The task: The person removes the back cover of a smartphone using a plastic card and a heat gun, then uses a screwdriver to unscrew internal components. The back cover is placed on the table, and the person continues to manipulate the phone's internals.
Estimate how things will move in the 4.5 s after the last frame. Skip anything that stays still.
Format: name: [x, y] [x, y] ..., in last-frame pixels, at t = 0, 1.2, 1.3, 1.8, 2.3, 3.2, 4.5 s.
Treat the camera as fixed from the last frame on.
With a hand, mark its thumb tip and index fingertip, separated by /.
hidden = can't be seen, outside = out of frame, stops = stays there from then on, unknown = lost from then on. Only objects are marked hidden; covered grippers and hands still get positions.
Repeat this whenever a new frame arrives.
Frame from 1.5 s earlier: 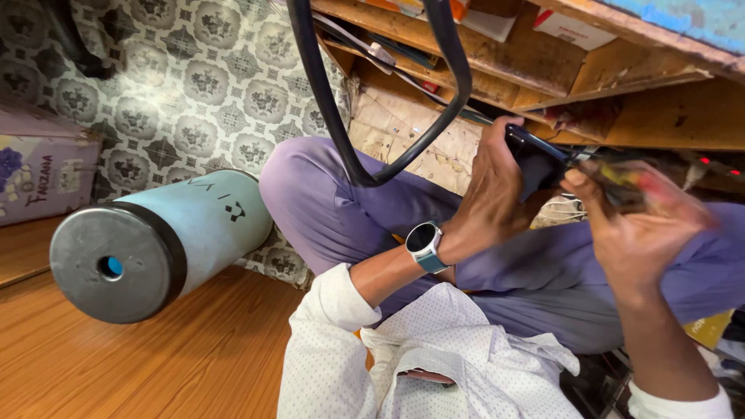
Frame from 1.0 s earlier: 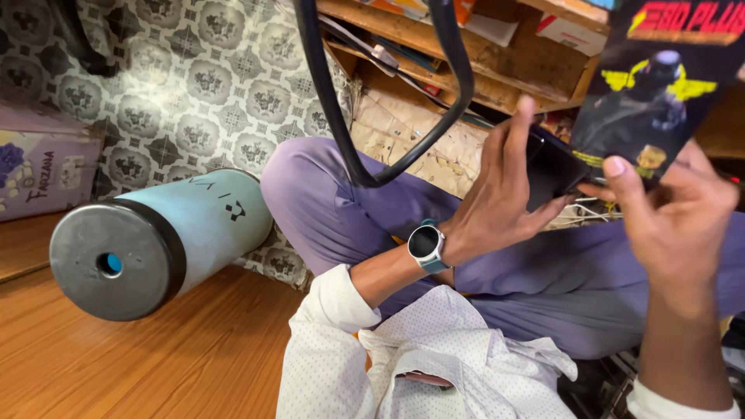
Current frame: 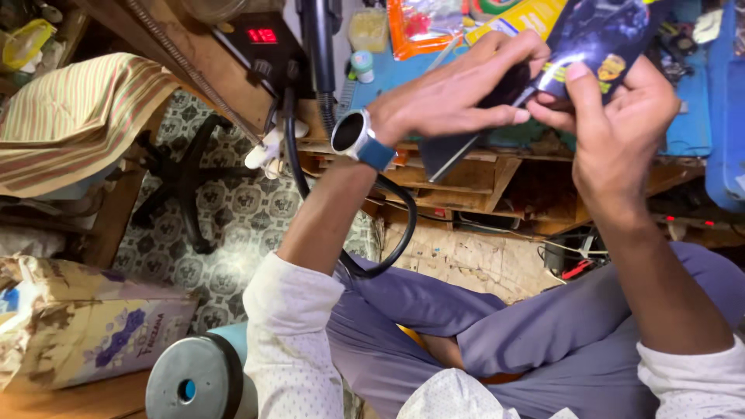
black smartphone: [483, 122] [529, 73] [531, 76] [470, 108] [461, 106] [520, 167] [445, 68]
black printed plastic card: [605, 29] [654, 10] [650, 22] [674, 194] [664, 159] [656, 210] [644, 173]
left hand: [527, 116]/[547, 47] [527, 56]/[508, 80] [530, 50]/[510, 81] [520, 105]/[522, 90] [526, 124]/[522, 103] [512, 147]/[511, 143] [504, 86]/[519, 62]
right hand: [580, 61]/[578, 51] [588, 57]/[591, 36] [588, 59]/[587, 43] [621, 146]/[621, 102] [641, 146]/[604, 114] [600, 169]/[592, 134] [555, 106]/[569, 98]

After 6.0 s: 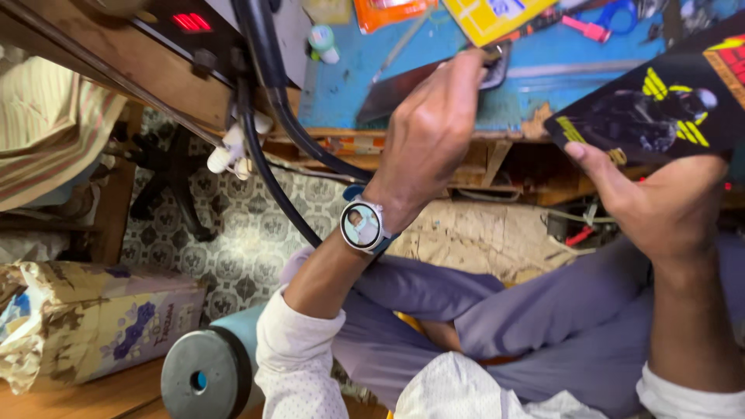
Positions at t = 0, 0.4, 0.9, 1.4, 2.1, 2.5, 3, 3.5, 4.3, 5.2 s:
black smartphone: [425, 86] [440, 82] [452, 78] [465, 68] [473, 70] [486, 52] [482, 46] [478, 48] [481, 44] [486, 43]
black printed plastic card: [663, 105] [593, 71] [565, 74] [565, 23] [603, 20] outside outside [569, 4] outside outside
left hand: [464, 81]/[482, 49] [404, 24]/outside [410, 15]/[406, 2] [422, 45]/[405, 16] [502, 99]/[496, 41] [504, 78]/[510, 17] [524, 84]/[507, 19] [529, 78]/[506, 18] [553, 82]/[535, 17] [556, 73]/[538, 16]
right hand: [582, 147]/[622, 121] [563, 125]/[665, 61] [476, 142]/[497, 97] [513, 106]/[526, 87] [542, 95]/[546, 62] [588, 43]/[594, 25] [558, 35]/[571, 5] [559, 33]/[562, 12] [568, 44]/[572, 13] [573, 43]/[604, 39]

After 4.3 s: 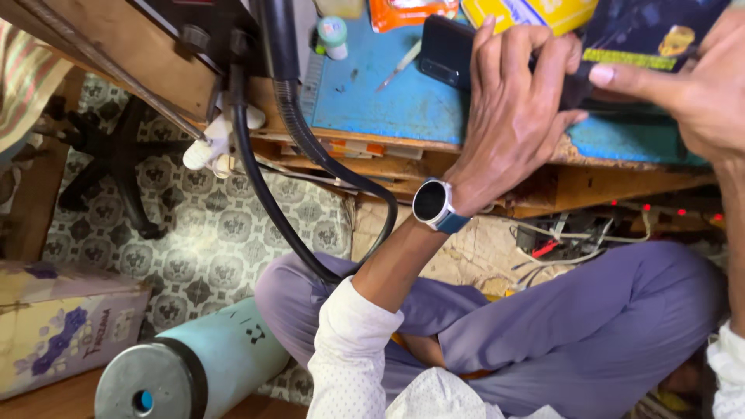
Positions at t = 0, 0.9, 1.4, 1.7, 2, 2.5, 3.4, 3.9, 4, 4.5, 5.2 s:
black smartphone: [506, 65] [513, 65] [518, 56] [508, 63] [510, 72] [499, 85] [441, 233] [440, 189] [447, 185] [451, 189] [411, 212]
black printed plastic card: [652, 26] [694, 35] outside outside outside outside [665, 111] stops
left hand: [580, 113]/[576, 45] [585, 104]/[580, 43] [597, 99]/[593, 36] [565, 126]/[591, 35] [560, 104]/[587, 57] [506, 108]/[542, 55] [434, 238]/[435, 182] [495, 233]/[374, 130] [500, 233]/[376, 129] [501, 234]/[386, 130] [460, 270]/[437, 178]
right hand: [601, 75]/[607, 41] [606, 74]/[639, 73] [645, 94]/[668, 60] outside outside [617, 123]/[618, 125] [527, 228]/[534, 174] [501, 259]/[481, 225] [500, 262]/[481, 227] [512, 250]/[494, 209] [481, 278]/[485, 244]

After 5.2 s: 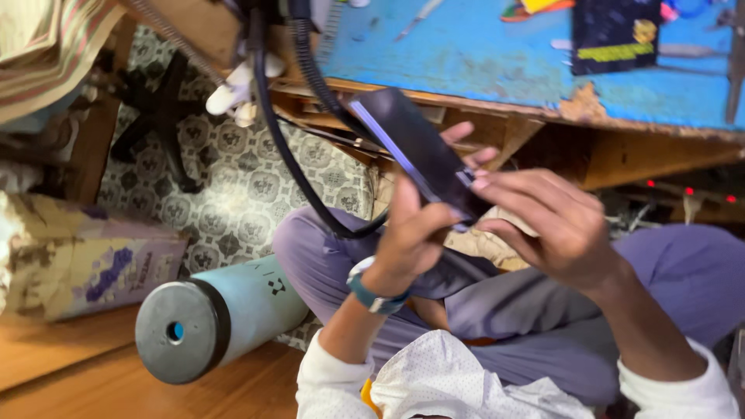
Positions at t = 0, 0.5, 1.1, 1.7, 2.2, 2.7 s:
black smartphone: [419, 157] [450, 169] [462, 175] [456, 239] [474, 258] [567, 365]
black heat gun with hose: [299, 8] hidden hidden hidden [383, 18] hidden
left hand: [461, 214]/[447, 129] [452, 233]/[482, 140] [492, 258]/[482, 141] [424, 301]/[469, 200] [435, 312]/[496, 246] [456, 406]/[530, 346]
right hand: [481, 225]/[486, 188] [505, 246]/[511, 202] [531, 208]/[540, 168] [398, 43]/[317, 33] [375, 36]/[345, 27] [595, 146]/[591, 134]

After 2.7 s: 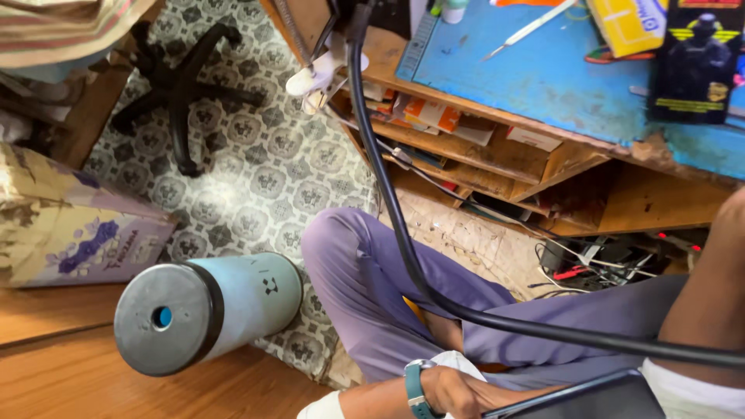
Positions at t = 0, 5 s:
black smartphone: [588, 403] [504, 138]
left hand: outside/[547, 381] [479, 83]/[521, 73]

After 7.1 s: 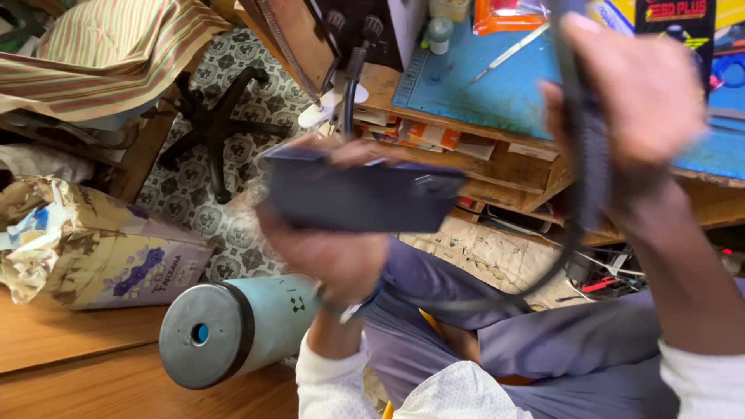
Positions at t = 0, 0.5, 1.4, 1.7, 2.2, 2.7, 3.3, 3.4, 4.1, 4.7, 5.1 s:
black smartphone: [361, 194] [424, 279] [476, 176] [567, 72] [569, 87] [568, 97] [564, 98] [566, 98] [579, 94] [567, 92] [566, 89]
black printed plastic card: [678, 29] [678, 29] [678, 29] [678, 29] outside [721, 50] [706, 56] [706, 54] [690, 63] [742, 69] [741, 55]
black heat gun with hose: [582, 93] outside outside stops
left hand: [258, 203]/[330, 153] [353, 259]/[408, 217] [529, 179]/[448, 112] [602, 138]/[538, 30] [601, 136]/[609, 39] [609, 151]/[616, 60] [617, 134]/[620, 65] [620, 133]/[621, 66] [638, 118]/[629, 70] [620, 107]/[621, 61] [632, 117]/[641, 61]
right hand: [580, 100]/[603, 70] [419, 1]/outside [506, 231]/[518, 199] [655, 106]/outside outside [691, 69]/[697, 65] [672, 79]/[680, 70] [668, 84]/[676, 70] [656, 100]/[676, 79] [660, 96]/[693, 61] [672, 82]/[680, 63]

